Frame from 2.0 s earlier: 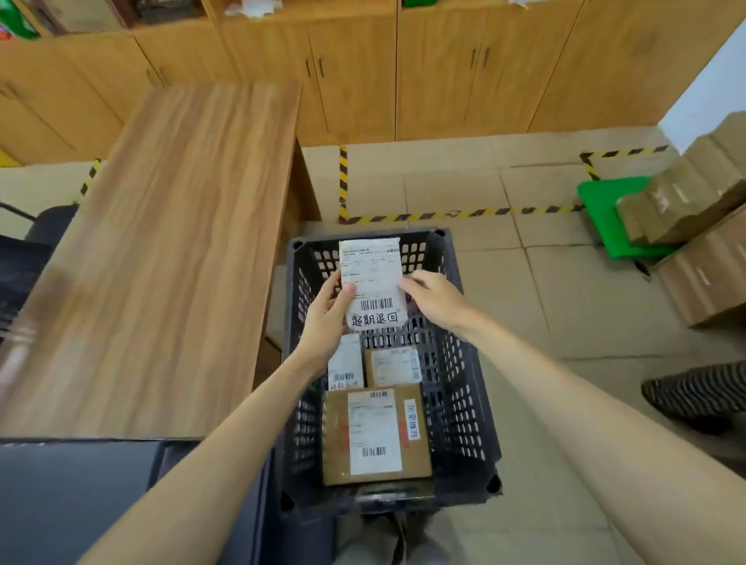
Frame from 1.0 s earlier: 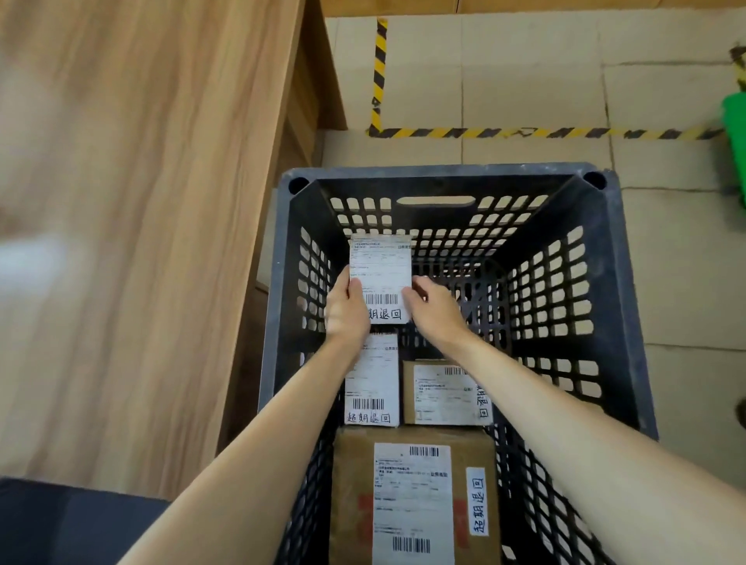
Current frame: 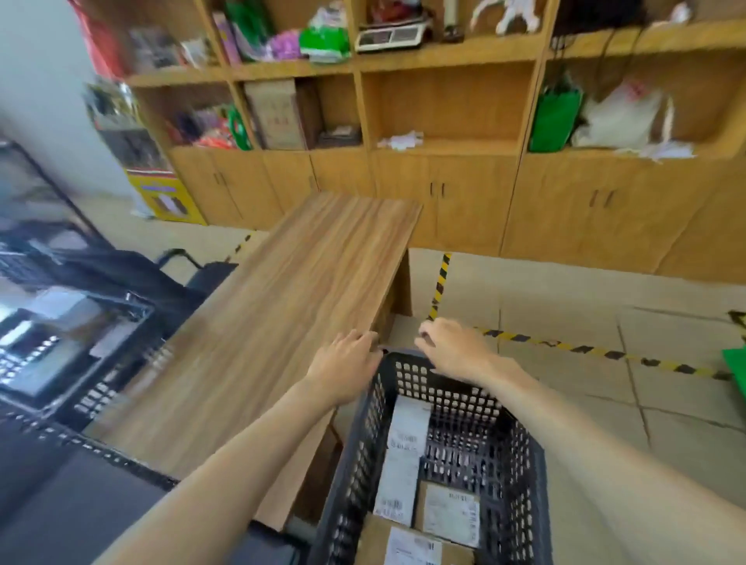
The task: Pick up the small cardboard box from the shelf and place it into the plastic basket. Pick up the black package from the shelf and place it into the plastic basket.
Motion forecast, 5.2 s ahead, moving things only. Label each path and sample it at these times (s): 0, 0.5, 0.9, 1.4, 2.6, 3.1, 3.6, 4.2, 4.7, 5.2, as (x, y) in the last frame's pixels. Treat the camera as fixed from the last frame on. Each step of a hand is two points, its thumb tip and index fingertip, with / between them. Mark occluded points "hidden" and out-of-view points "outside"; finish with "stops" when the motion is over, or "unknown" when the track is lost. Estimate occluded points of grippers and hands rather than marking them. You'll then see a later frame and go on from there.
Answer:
left hand: (381, 345)/(377, 332) outside unknown
right hand: (415, 333)/(425, 343) outside/(41, 406) unknown

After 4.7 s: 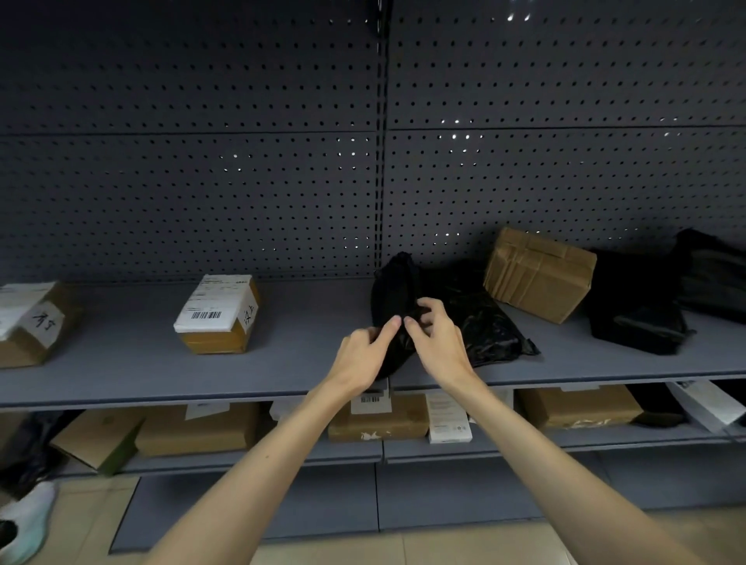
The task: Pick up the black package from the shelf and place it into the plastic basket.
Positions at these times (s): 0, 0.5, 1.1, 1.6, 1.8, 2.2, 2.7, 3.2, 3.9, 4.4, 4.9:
black package with white label: (396, 305) (365, 315) (379, 325) (374, 337) (376, 338) (366, 339) (362, 332) (365, 346) (366, 226) (361, 258) (359, 322)
left hand: (397, 317)/(392, 346) (336, 316)/(344, 302) (357, 348)/(352, 358) (337, 341)/(306, 342) (345, 347)/(311, 352) (332, 334)/(302, 315) (351, 360)/(343, 393) (338, 341)/(340, 338) (328, 241)/(329, 216) (334, 263)/(333, 245) (336, 328)/(324, 303)
right hand: (409, 316)/(419, 297) (400, 326)/(400, 330) (399, 345)/(403, 344) (403, 309)/(422, 292) (396, 312)/(409, 293) (405, 345)/(418, 336) (380, 301)/(386, 290) (391, 343)/(396, 353) (400, 243)/(395, 237) (394, 263)/(391, 252) (385, 322)/(388, 312)

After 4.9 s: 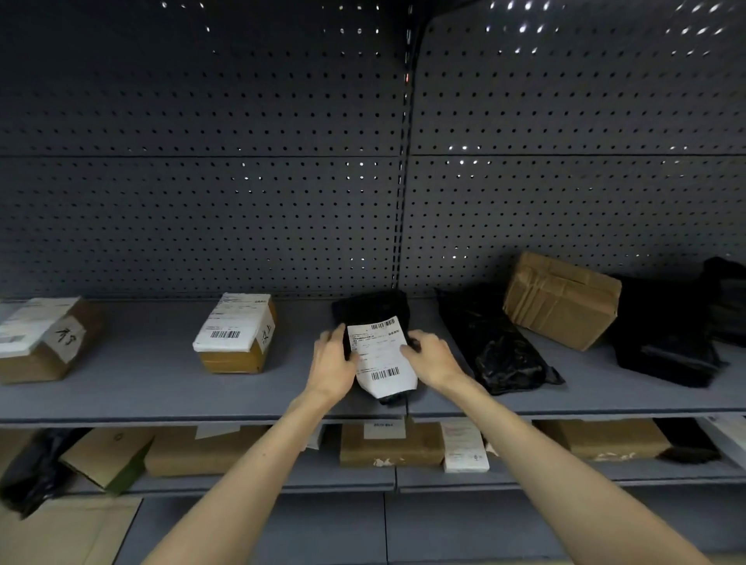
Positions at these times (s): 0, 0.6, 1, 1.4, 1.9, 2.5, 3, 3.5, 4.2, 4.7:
black package with handwritten label: (494, 343) (494, 343) (522, 341) (520, 330) (536, 337) (504, 343) (513, 340) (550, 228) (579, 169) (646, 139)
left hand: (354, 351)/(342, 324) (475, 340)/(461, 318) (500, 359)/(481, 338) (482, 336)/(455, 337) (493, 335)/(479, 310) (455, 335)/(439, 324) (460, 346)/(459, 334) (473, 265)/(469, 230) (486, 214)/(475, 171) (543, 193)/(539, 148)
right hand: (404, 346)/(406, 335) (518, 326)/(527, 321) (520, 349)/(526, 358) (512, 324)/(499, 324) (508, 335)/(500, 329) (492, 347)/(487, 354) (501, 350)/(497, 347) (525, 255)/(524, 236) (547, 205)/(545, 182) (619, 191)/(621, 170)

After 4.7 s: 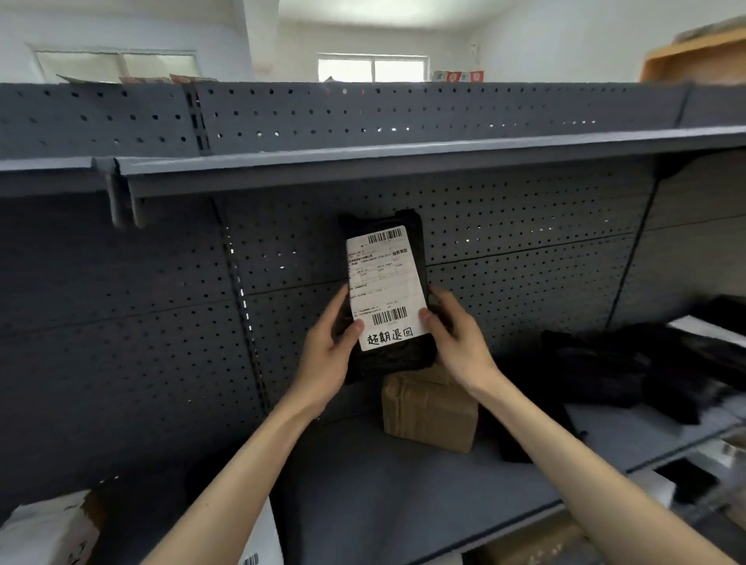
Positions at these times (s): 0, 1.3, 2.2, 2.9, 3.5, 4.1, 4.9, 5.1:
black package with handwritten label: (387, 294) outside outside outside outside outside outside outside
left hand: (360, 323)/(347, 283) outside outside outside outside outside outside outside
right hand: (423, 311)/(424, 289) outside outside outside outside outside outside outside

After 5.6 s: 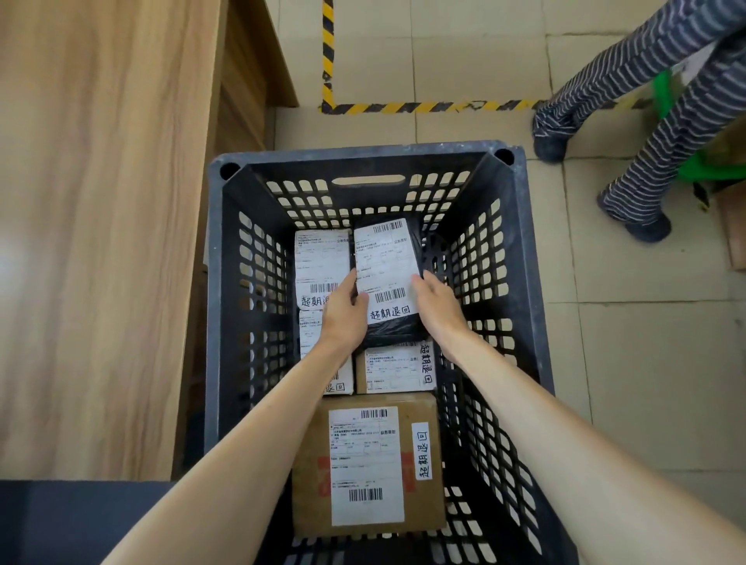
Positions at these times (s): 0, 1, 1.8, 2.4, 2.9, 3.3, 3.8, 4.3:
black package with handwritten label: (389, 278) (392, 306) hidden hidden hidden hidden hidden hidden
left hand: (365, 292)/(361, 272) (316, 174)/(304, 165) unknown
right hand: (418, 273)/(406, 274) (406, 142)/(419, 166) unknown

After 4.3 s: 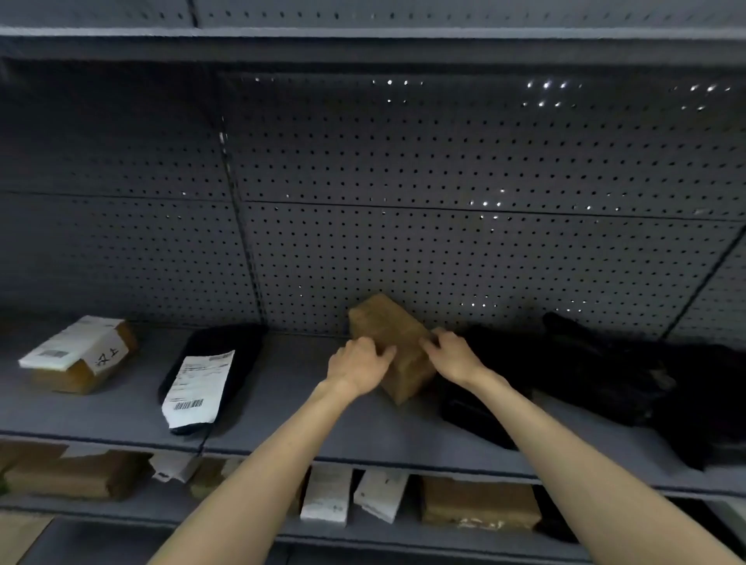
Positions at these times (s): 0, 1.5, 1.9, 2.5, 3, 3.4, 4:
brown cardboard box with red-circled label: (393, 346) (370, 340) (374, 344) (364, 362) stops
boxy black package: (484, 390) (484, 390) (484, 390) (484, 390) (484, 390) (484, 390) (502, 385)
left hand: (394, 345)/(377, 361) (340, 378)/(332, 351) (343, 376)/(334, 350) (337, 366)/(330, 353) (417, 347)/(415, 322) (486, 380)/(475, 354) (500, 395)/(470, 373)
right hand: (421, 338)/(424, 343) (378, 381)/(394, 360) (382, 380)/(396, 362) (379, 367)/(388, 363) (446, 354)/(462, 347) (516, 379)/(533, 381) (516, 393)/(519, 390)

